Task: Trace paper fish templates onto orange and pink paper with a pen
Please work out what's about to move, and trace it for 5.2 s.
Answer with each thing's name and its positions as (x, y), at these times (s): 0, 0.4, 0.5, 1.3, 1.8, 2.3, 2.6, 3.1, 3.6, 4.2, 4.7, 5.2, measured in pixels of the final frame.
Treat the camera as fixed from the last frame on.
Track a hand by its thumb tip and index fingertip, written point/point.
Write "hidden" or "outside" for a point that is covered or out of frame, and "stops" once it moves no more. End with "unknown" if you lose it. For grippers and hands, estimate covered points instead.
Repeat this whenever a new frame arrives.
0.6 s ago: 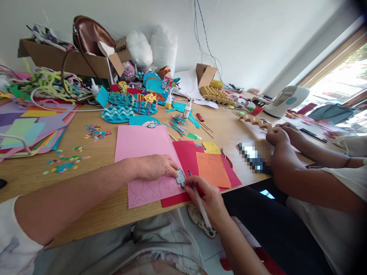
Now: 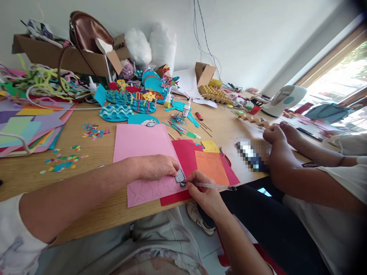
clear pen with black end: (211, 186) (207, 186) (208, 186) (205, 187) (206, 187) (208, 192) (211, 194) (213, 191) (213, 187) (212, 183) (208, 181) (211, 186)
left hand: (170, 173)/(175, 182) (167, 172)/(177, 182) (167, 172)/(177, 183) (170, 174)/(176, 183) (169, 174)/(176, 185) (175, 179)/(176, 184) (170, 178)/(177, 186) (167, 176)/(178, 186) (171, 180)/(183, 188) (172, 181)/(183, 189) stops
right hand: (188, 183)/(187, 185) (188, 184)/(185, 186) (187, 184)/(185, 186) (185, 185)/(183, 186) (186, 184)/(185, 187) (186, 187)/(186, 190) (188, 190)/(187, 192) (193, 188)/(192, 192) (194, 187)/(193, 190) (194, 185)/(193, 187) (191, 181)/(191, 184) (193, 184)/(192, 188)

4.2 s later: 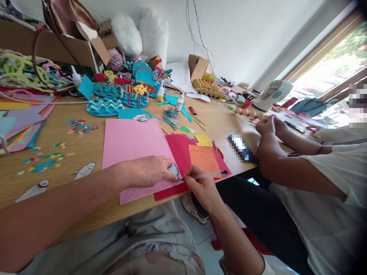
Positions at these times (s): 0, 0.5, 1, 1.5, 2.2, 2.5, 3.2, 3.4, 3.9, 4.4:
clear pen with black end: (205, 176) (201, 173) (204, 178) (203, 184) (202, 178) (201, 177) (203, 175) stops

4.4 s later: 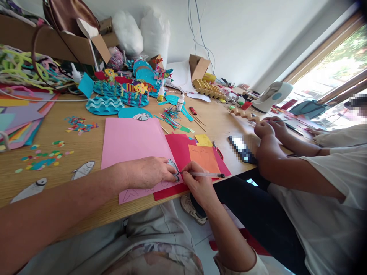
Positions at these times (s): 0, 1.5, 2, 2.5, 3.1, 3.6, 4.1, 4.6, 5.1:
clear pen with black end: (201, 174) (201, 172) (200, 171) (199, 170) (199, 169) (197, 167) (196, 166) (194, 164) (193, 163)
right hand: (185, 172)/(184, 176) (184, 170)/(184, 172) (184, 170)/(184, 172) (184, 168)/(182, 170) (183, 168)/(182, 169) (182, 166)/(181, 168) (182, 165)/(180, 166) stops

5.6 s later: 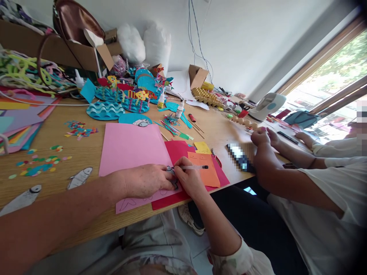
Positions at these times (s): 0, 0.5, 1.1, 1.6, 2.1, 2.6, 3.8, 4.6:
clear pen with black end: (190, 167) (188, 164) (187, 164) (187, 164) (188, 164) (187, 165) (186, 164) (191, 181)

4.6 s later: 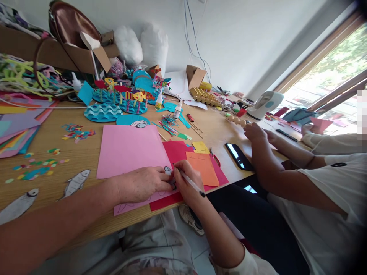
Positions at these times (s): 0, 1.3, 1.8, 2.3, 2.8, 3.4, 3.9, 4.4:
clear pen with black end: (190, 181) (198, 177) (186, 170) (185, 169) (185, 170) stops
left hand: (165, 191)/(178, 194) (161, 163)/(169, 169) (162, 162)/(167, 169) (162, 163)/(167, 169) (163, 164)/(167, 169) (162, 163)/(168, 170) (162, 164)/(168, 170) (159, 166)/(165, 177)

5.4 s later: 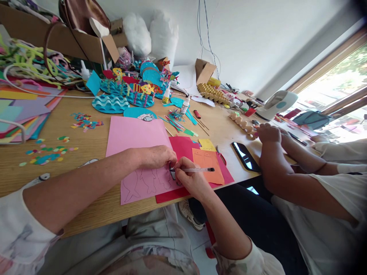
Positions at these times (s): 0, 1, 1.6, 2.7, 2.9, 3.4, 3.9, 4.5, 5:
clear pen with black end: (194, 170) (194, 171) (195, 174) (197, 174) (195, 174) (196, 176) (197, 179) stops
right hand: (178, 171)/(176, 171) (177, 171)/(176, 172) (179, 173)/(177, 174) (178, 173)/(178, 174) (178, 173)/(177, 174) (179, 175)/(177, 176) stops

